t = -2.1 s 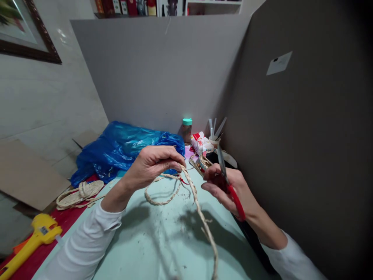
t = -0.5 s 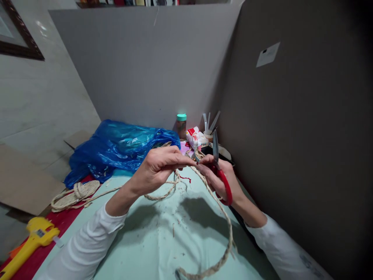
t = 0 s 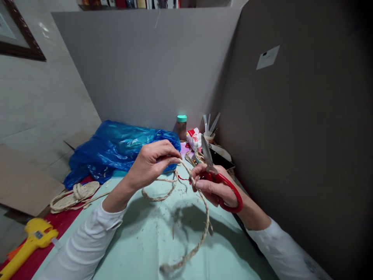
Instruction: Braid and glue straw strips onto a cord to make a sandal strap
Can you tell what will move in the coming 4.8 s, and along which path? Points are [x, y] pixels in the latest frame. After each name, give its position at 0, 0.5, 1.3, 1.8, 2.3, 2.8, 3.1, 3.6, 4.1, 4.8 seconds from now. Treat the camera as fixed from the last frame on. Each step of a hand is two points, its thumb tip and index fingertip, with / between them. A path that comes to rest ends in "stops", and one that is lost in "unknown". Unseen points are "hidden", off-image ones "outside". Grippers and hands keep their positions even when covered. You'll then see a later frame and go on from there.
red-handled scissors: [216, 176] [209, 174] [207, 175] [207, 173] [206, 175] [207, 175] [208, 173] [217, 168] stops
left hand: [181, 158]/[181, 162] [182, 165]/[191, 168] [184, 169]/[193, 175] [179, 166]/[187, 171] [174, 168]/[189, 174] [183, 169]/[190, 174] [179, 163]/[183, 167] [181, 161]/[180, 167] [181, 166]/[186, 168] [183, 166]/[184, 169]
right hand: [195, 183]/[194, 183] [190, 178]/[192, 181] [189, 176]/[191, 180] [190, 174]/[193, 181] [189, 178]/[192, 182] [190, 177]/[192, 182] [190, 174]/[194, 181] [200, 168]/[198, 175] [202, 170]/[199, 177] [203, 168]/[199, 173]

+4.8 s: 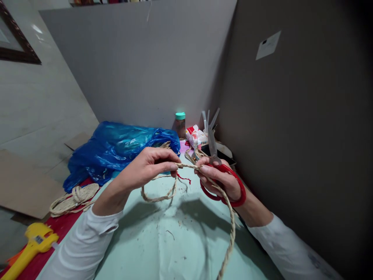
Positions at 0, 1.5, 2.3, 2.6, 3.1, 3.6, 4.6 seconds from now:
red-handled scissors: [217, 166] [223, 190] [201, 196] [199, 197] [217, 170] [215, 175] [212, 182]
braided straw cord: [185, 166] [180, 177] [177, 190] [180, 190] [182, 172] [187, 169] [186, 176]
left hand: [180, 165]/[181, 169] [176, 173]/[171, 169] [177, 186]/[166, 170] [179, 184]/[171, 169] [171, 162]/[180, 162] [184, 169]/[190, 167] [189, 174]/[190, 176]
right hand: [201, 167]/[198, 172] [197, 199]/[197, 195] [183, 197]/[192, 194] [186, 192]/[194, 198] [198, 176]/[200, 182] [193, 179]/[194, 181] [193, 176]/[195, 181]

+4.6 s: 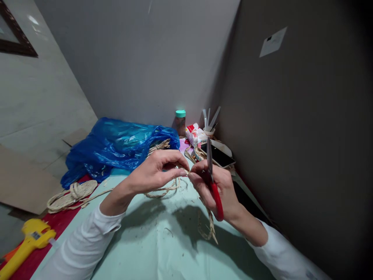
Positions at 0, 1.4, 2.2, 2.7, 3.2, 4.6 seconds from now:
red-handled scissors: [212, 180] [204, 179] [203, 184] [209, 176] [215, 171] [211, 178]
braided straw cord: [186, 174] [171, 172] [173, 175] [177, 173] [175, 176] [170, 174]
left hand: [189, 172]/[190, 174] [176, 160]/[176, 150] [183, 168]/[180, 152] [179, 165]/[179, 150] [172, 155]/[179, 155] [171, 153]/[171, 153]

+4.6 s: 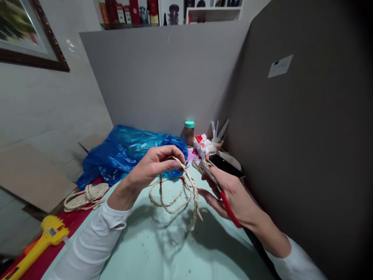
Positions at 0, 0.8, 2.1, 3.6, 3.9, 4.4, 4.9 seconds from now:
red-handled scissors: [220, 191] [212, 194] [209, 196] [237, 176] [228, 176] [220, 174] [215, 174]
braided straw cord: [182, 183] [184, 184] [184, 193] [197, 186] [195, 191] [185, 182] [183, 188]
left hand: [184, 163]/[184, 163] [189, 169]/[187, 166] [193, 174]/[184, 170] [198, 184]/[200, 190] [204, 183]/[201, 187] [193, 162]/[192, 169] [200, 168]/[203, 174]
right hand: [203, 189]/[206, 185] [198, 191]/[201, 188] [203, 191]/[205, 197] [218, 181]/[216, 180] [208, 176]/[210, 177] [213, 173]/[214, 161] [215, 172]/[215, 155]

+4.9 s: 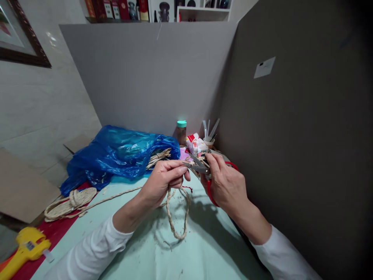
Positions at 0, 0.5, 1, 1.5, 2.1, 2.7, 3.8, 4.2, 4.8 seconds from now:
red-handled scissors: [206, 173] [206, 173] [212, 174] [229, 170] [212, 191] [212, 186] [216, 188] [216, 182] [213, 185]
braided straw cord: [174, 189] [182, 190] [181, 188] [174, 188] [180, 191] [183, 191] [182, 192] [180, 188] [178, 188]
left hand: [191, 168]/[193, 174] [191, 172]/[191, 187] [189, 171]/[194, 174] [181, 169]/[189, 169] [188, 176]/[189, 177] [192, 182]/[192, 181] [191, 180]/[192, 181] [185, 177]/[185, 175] [180, 169]/[187, 170]
right hand: [206, 171]/[205, 154] [211, 171]/[206, 156] [211, 170]/[206, 161] [214, 168]/[206, 168] [187, 196]/[198, 199] [191, 185]/[197, 189] [196, 179]/[198, 185] [196, 177]/[198, 183] [192, 188]/[194, 190]

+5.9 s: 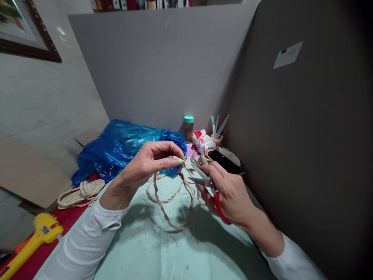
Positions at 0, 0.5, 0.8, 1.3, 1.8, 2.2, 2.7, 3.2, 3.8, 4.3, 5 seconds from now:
red-handled scissors: [212, 188] [212, 187] [211, 186] [215, 184] [211, 186] [212, 187] [226, 182] [233, 175] [231, 175] [228, 176] [229, 179]
braided straw cord: [181, 179] [184, 181] [186, 182] [186, 182] [186, 185] [188, 186] [185, 183] [187, 185] [185, 182] [187, 183] [190, 188]
left hand: [183, 162]/[183, 162] [189, 167]/[190, 167] [195, 172]/[197, 170] [191, 169]/[191, 169] [196, 173]/[201, 178] [195, 171]/[201, 178] [189, 161]/[191, 163] [191, 172]/[195, 176] [181, 163]/[182, 166] [186, 167]/[191, 171] [197, 178]/[203, 181]
right hand: [205, 185]/[200, 174] [208, 185]/[200, 174] [210, 182]/[202, 178] [212, 180]/[207, 172] [207, 184]/[203, 173] [211, 181]/[208, 184] [200, 189]/[200, 178] [213, 179]/[211, 188] [214, 181]/[211, 187] [212, 182]/[210, 189] [211, 187]/[212, 196]

